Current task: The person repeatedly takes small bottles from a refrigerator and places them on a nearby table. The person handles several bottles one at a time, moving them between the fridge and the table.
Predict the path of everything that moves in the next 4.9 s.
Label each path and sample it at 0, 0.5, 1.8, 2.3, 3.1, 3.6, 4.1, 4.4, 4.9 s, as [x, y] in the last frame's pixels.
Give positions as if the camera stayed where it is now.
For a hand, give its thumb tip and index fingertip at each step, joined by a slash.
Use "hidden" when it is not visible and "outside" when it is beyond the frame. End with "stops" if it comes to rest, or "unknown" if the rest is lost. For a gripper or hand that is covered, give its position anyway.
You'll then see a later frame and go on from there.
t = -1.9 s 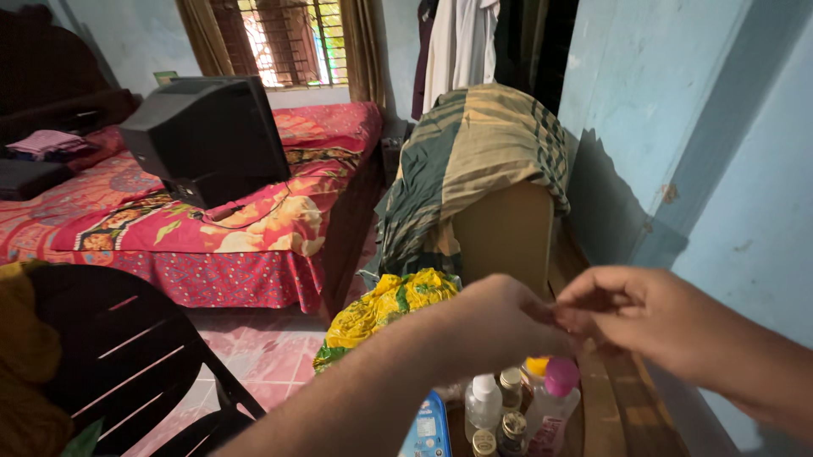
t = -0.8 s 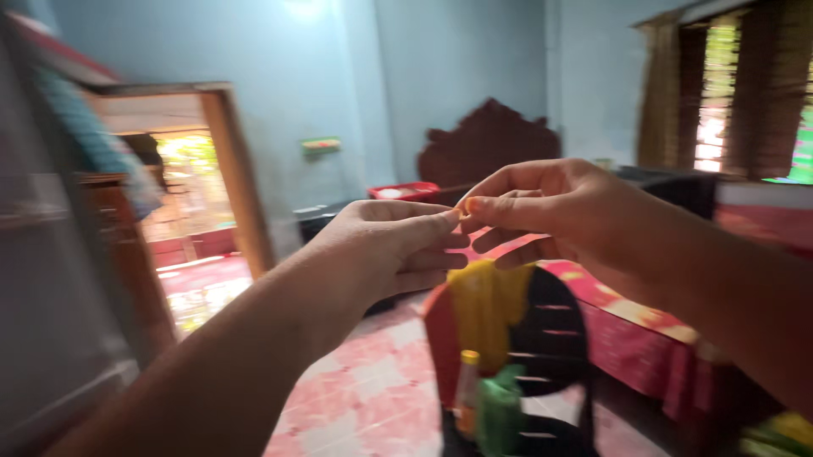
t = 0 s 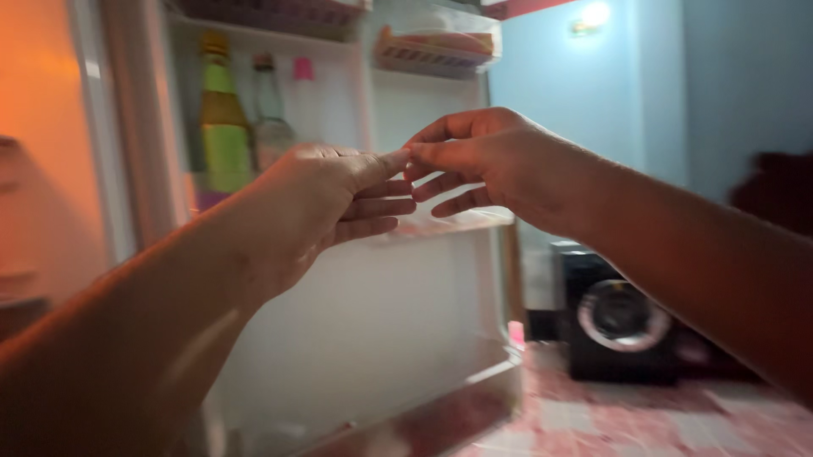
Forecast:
white plastic bottle with pink cap: [305, 121] [305, 121] [307, 64] [330, 87] [401, 209] [662, 242] outside hidden hidden
left hand: [392, 144]/[401, 180] [278, 111]/[267, 114] [265, 145]/[259, 130] [326, 188]/[298, 152] [426, 321]/[386, 259] [682, 414]/[639, 337] outside unknown
right hand: [415, 145]/[406, 164] [288, 87]/[290, 97] [285, 132]/[303, 87] [306, 167]/[318, 99] [391, 294]/[395, 234] [634, 366]/[636, 291] outside unknown

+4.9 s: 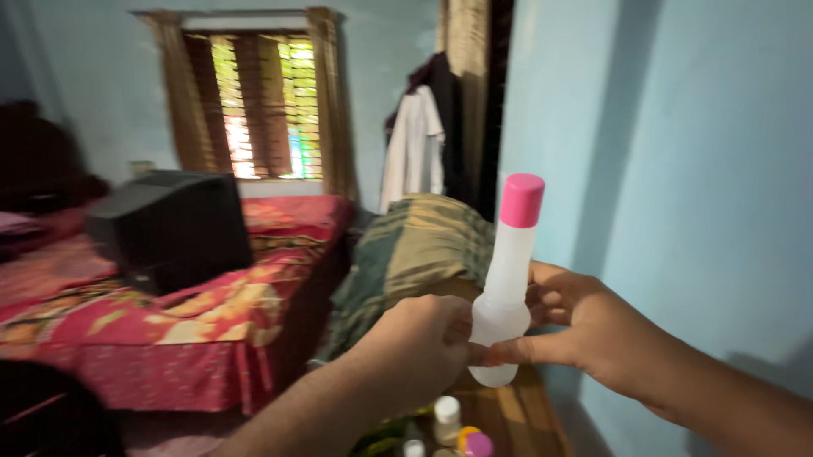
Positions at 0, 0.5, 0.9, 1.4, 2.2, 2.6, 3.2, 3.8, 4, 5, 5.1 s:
white plastic bottle with pink cap: [507, 282] [544, 380] [529, 401] [528, 425] [523, 440] [519, 452] hidden hidden hidden hidden hidden
left hand: [484, 343]/[483, 333] [529, 409]/[519, 382] [525, 415]/[518, 392] [526, 421]/[524, 398] [524, 409]/[516, 393] [520, 372]/[513, 347] [75, 249]/[101, 230] unknown
right hand: [494, 358]/[493, 302] [534, 437]/[517, 378] [528, 456]/[509, 399] outside/[505, 426] [529, 453]/[509, 406] [546, 334]/[535, 334] [107, 219]/[117, 226] unknown

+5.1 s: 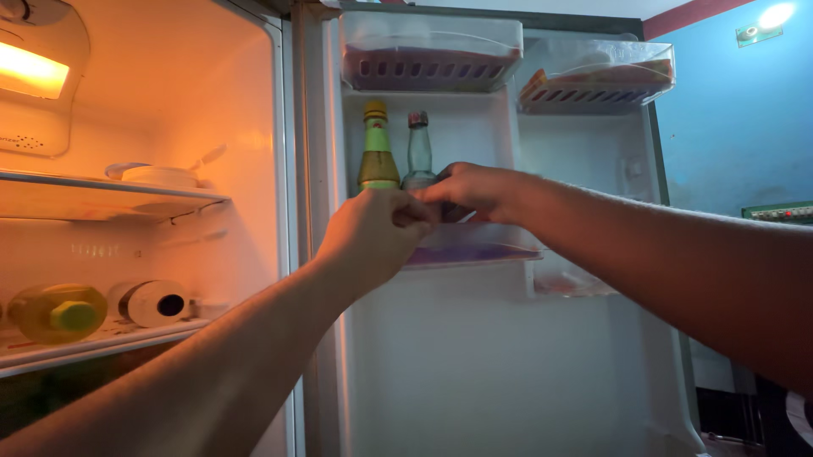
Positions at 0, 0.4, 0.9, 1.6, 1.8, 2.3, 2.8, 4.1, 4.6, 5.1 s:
clear glass bottle with metal cap: [419, 171] [429, 167] [438, 133] [475, 232] [560, 302] outside hidden hidden hidden hidden
left hand: [427, 228]/[429, 226] [425, 231]/[422, 227] [414, 244]/[413, 236] [497, 304]/[463, 294] [597, 389]/[542, 358] outside unknown
right hand: [414, 198]/[429, 202] [417, 202]/[439, 182] [420, 169]/[448, 130] [463, 269]/[481, 229] [551, 343]/[554, 285] outside unknown

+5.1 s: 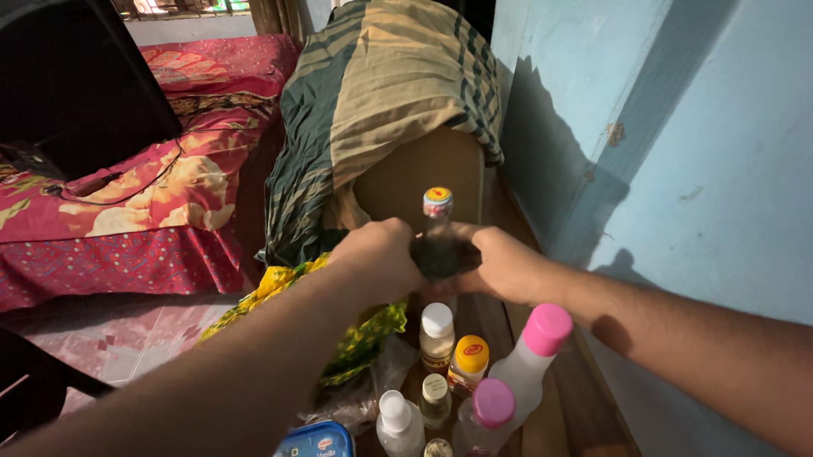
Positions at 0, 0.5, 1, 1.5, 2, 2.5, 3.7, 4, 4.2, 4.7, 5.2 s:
left hand: [425, 294]/[403, 261] [415, 290]/[401, 252] [370, 212]/[382, 199] outside unknown
right hand: [436, 296]/[423, 248] [438, 303]/[414, 263] [429, 151]/[402, 131] unknown

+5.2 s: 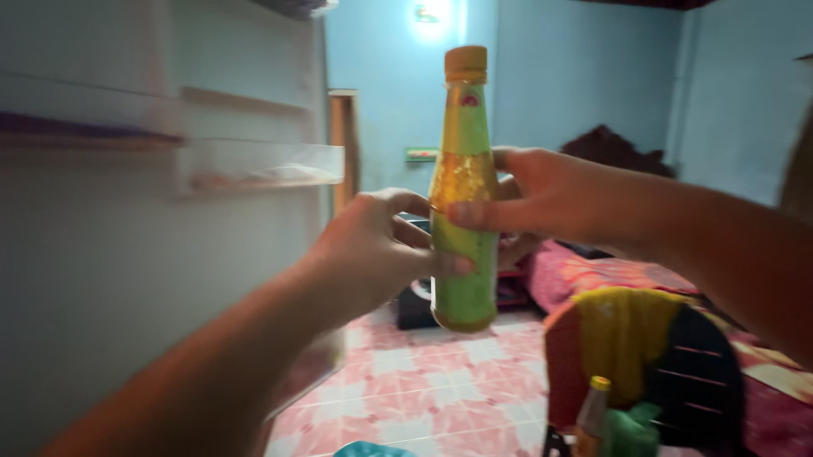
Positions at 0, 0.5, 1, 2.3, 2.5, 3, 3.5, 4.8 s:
green-labelled sauce bottle with yellow cap: [464, 197] outside outside hidden hidden hidden hidden hidden
left hand: [468, 274]/[441, 219] [808, 318]/[745, 255] outside unknown
right hand: [458, 212]/[456, 203] [807, 251]/[770, 228] outside unknown

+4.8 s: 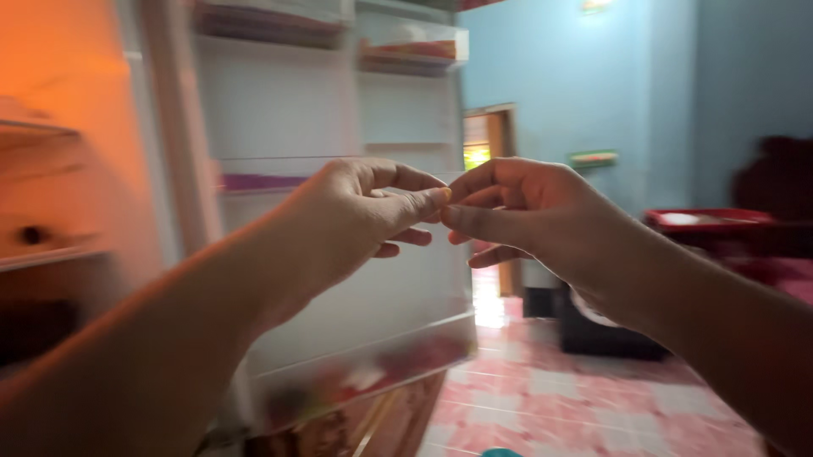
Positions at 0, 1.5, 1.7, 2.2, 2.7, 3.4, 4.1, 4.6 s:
left hand: [437, 192]/[442, 208] outside outside outside outside outside outside outside
right hand: [454, 211]/[447, 207] outside outside outside outside outside outside outside

